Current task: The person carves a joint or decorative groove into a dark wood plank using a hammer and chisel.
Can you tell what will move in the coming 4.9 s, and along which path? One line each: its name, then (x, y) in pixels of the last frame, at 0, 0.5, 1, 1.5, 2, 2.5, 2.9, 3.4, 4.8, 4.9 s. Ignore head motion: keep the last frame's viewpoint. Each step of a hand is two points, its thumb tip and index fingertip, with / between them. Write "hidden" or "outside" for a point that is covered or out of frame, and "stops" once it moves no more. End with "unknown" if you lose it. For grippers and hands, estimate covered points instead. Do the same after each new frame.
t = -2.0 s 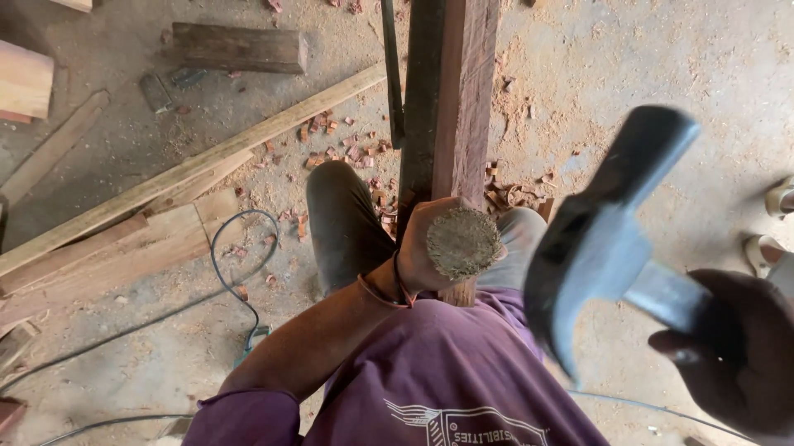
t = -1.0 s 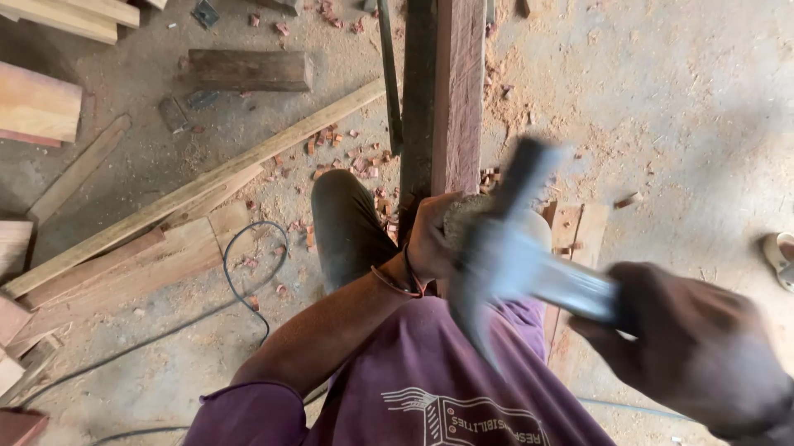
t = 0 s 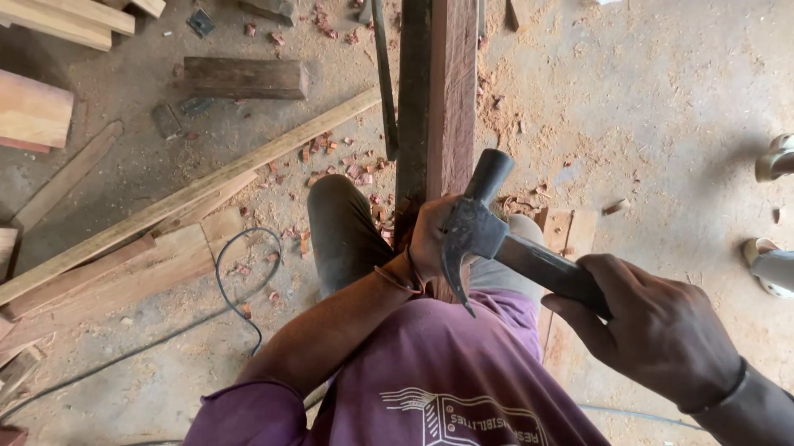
steel claw hammer with black handle: (515, 251) (523, 252) (518, 243) (593, 221) (566, 236) (612, 271) (549, 241) (506, 236) (512, 231) (549, 234)
chisel with round wooden handle: (453, 222) (452, 220) (429, 219) (414, 217) (443, 212) (463, 209) (446, 205) (434, 202) (454, 205) (456, 205)
left hand: (487, 243)/(480, 216) (481, 239)/(470, 229) (459, 238)/(458, 223) (454, 227)/(444, 221) (466, 236)/(463, 200) (486, 230)/(481, 198) (478, 230)/(478, 193) (473, 225)/(470, 199) (487, 230)/(486, 194) (490, 235)/(483, 200)
right hand: (549, 308)/(580, 278) (553, 306)/(582, 275) (539, 302)/(563, 284) (599, 280)/(620, 267) (581, 293)/(616, 252) (588, 317)/(621, 263) (569, 304)/(606, 267) (543, 296)/(583, 263) (536, 288)/(575, 262) (558, 298)/(596, 265)

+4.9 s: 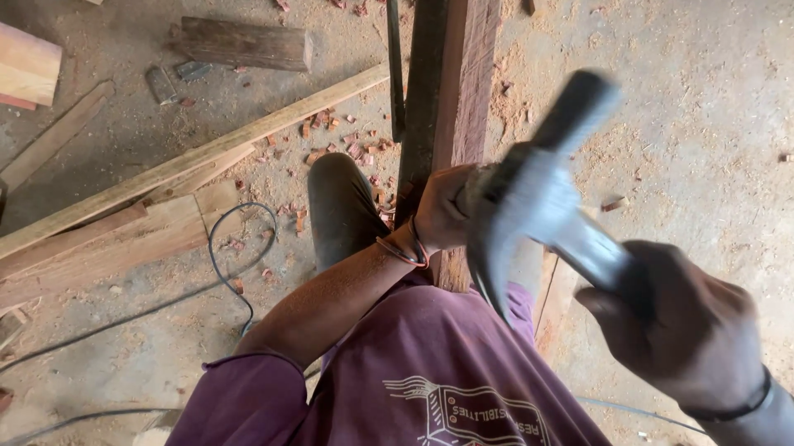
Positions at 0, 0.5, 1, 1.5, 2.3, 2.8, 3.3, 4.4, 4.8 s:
steel claw hammer with black handle: (571, 232) (584, 248) (605, 255) (684, 280) (515, 220) (524, 214) (529, 215) (528, 260) (524, 256)
chisel with round wooden handle: (471, 195) (474, 192) (476, 195) (482, 196) (460, 199) (448, 201) (449, 200) (333, 198) (373, 211)
left hand: (504, 228)/(501, 192) (502, 220)/(504, 181) (497, 214)/(494, 181) (502, 215)/(499, 184) (482, 202)/(490, 184) (495, 215)/(496, 188) (494, 213)/(492, 189) (387, 189)/(376, 185) (399, 213)/(418, 215)
right hand: (575, 297)/(618, 267) (580, 298)/(622, 266) (581, 303)/(627, 268) (573, 301)/(614, 264) (540, 276)/(572, 255) (541, 280)/(577, 262) (540, 281)/(572, 262) (524, 295)/(527, 294) (521, 292)/(526, 297)

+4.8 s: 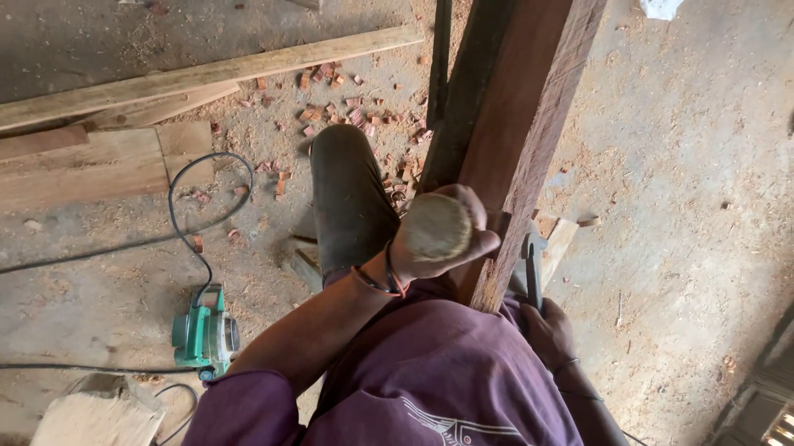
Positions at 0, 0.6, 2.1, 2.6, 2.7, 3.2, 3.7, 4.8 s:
steel claw hammer with black handle: (533, 270) (680, 267) (567, 286) (591, 289) (581, 284) (651, 281) (656, 282) (576, 328)
chisel with round wooden handle: (437, 227) (530, 254) hidden (504, 214) (506, 220) (368, 184) (475, 232) (503, 257)
left hand: (468, 236)/(488, 242) (543, 277)/(542, 248) (535, 245)/(535, 226) (527, 243)/(519, 224) (529, 247)/(527, 223) (427, 186)/(417, 182) (519, 266)/(510, 247) (523, 302)/(542, 258)
right hand: (526, 306)/(527, 310) (658, 325)/(663, 319) (588, 353)/(625, 330) (592, 357)/(633, 334) (581, 343)/(621, 324) (636, 350)/(658, 331) (644, 353)/(671, 331) (617, 387)/(652, 344)

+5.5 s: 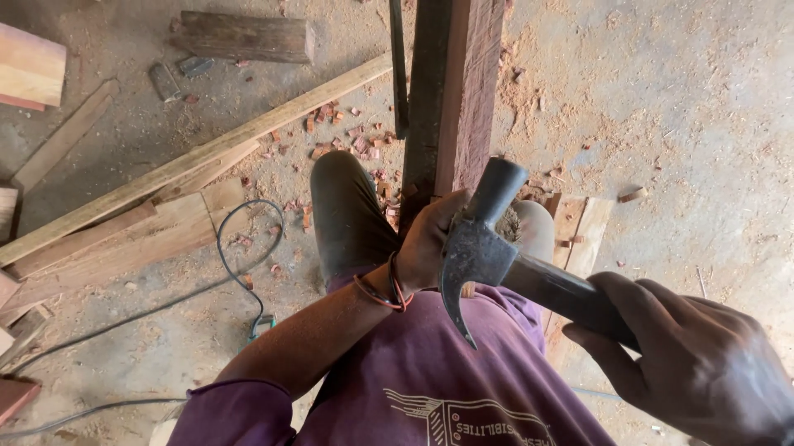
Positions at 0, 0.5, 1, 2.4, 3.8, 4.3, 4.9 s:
steel claw hammer with black handle: (528, 278) (552, 269) (601, 296) (631, 246) (546, 297) (557, 306) (583, 329)
chisel with round wooden handle: (504, 224) (467, 220) (500, 228) (368, 219) (460, 235) (466, 234) (477, 246)
left hand: (482, 250)/(490, 215) (488, 249)/(486, 213) (507, 253)/(499, 219) (418, 226)/(406, 219) (494, 270)/(488, 233) (492, 260)/(496, 223) (503, 268)/(497, 229)
right hand: (581, 334)/(604, 284) (585, 332)/(614, 282) (586, 324)/(616, 288) (621, 306)/(636, 298) (600, 347)/(617, 291) (599, 358)/(618, 305) (613, 370)/(637, 312)

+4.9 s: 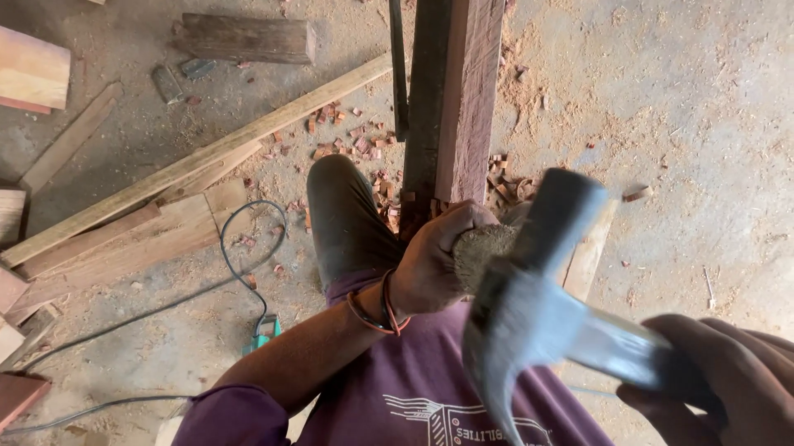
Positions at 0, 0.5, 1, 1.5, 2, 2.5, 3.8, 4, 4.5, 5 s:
steel claw hammer with black handle: (589, 338) (624, 352) (633, 342) (640, 362) (552, 305) (539, 307) (546, 301) (527, 285) (554, 291) (536, 282)
chisel with round wooden handle: (481, 253) (513, 257) (491, 268) (509, 259) (473, 250) (466, 245) (474, 238) (462, 241) (314, 211) (377, 263)
left hand: (508, 276)/(502, 237) (519, 278)/(515, 235) (507, 280)/(499, 252) (514, 277)/(510, 241) (508, 275)/(497, 254) (502, 270)/(490, 247) (494, 255)/(483, 229) (486, 255)/(481, 238) (378, 210)/(355, 192) (415, 270)/(401, 238)
right hand: (619, 381)/(645, 323) (624, 387)/(643, 337) (641, 382)/(675, 325) (622, 391)/(653, 330) (606, 357)/(629, 309) (593, 366)/(616, 321) (560, 340)/(584, 306) (548, 332)/(570, 300) (549, 326)/(556, 342) (539, 311)/(549, 329)

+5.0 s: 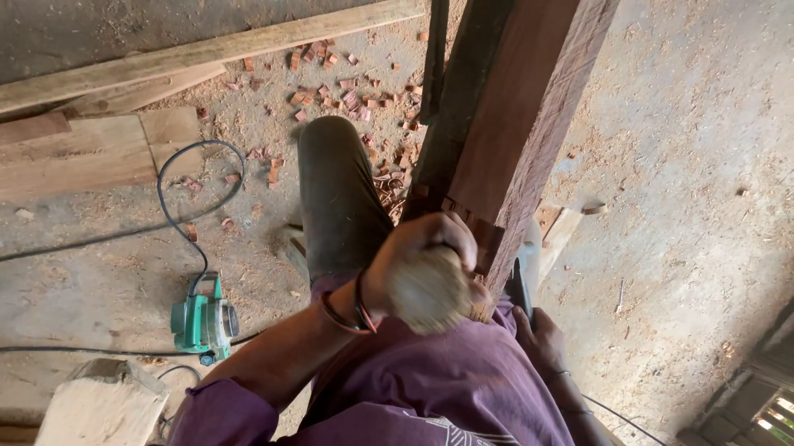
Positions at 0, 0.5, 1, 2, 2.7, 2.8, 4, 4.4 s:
steel claw hammer with black handle: (519, 282) (517, 282) (545, 284) (657, 392) (604, 333) (637, 354) (576, 319) (567, 320)
chisel with round wooden handle: (429, 289) (436, 256) (530, 273) (549, 274) (522, 255) (529, 264) (520, 259) (548, 261)
left hand: (474, 304)/(462, 266) (490, 283)/(485, 242) (546, 307)/(563, 262) (560, 314)/(572, 272) (542, 300)/(546, 267) (544, 301)/(555, 268) (543, 308)/(554, 266) (529, 284)/(529, 264)
right hand: (518, 311)/(522, 327) (512, 305)/(517, 322) (537, 303)/(536, 321) (665, 433)/(718, 389) (628, 397)/(669, 366) (653, 409)/(695, 374) (607, 385)/(646, 351) (600, 390)/(638, 358)

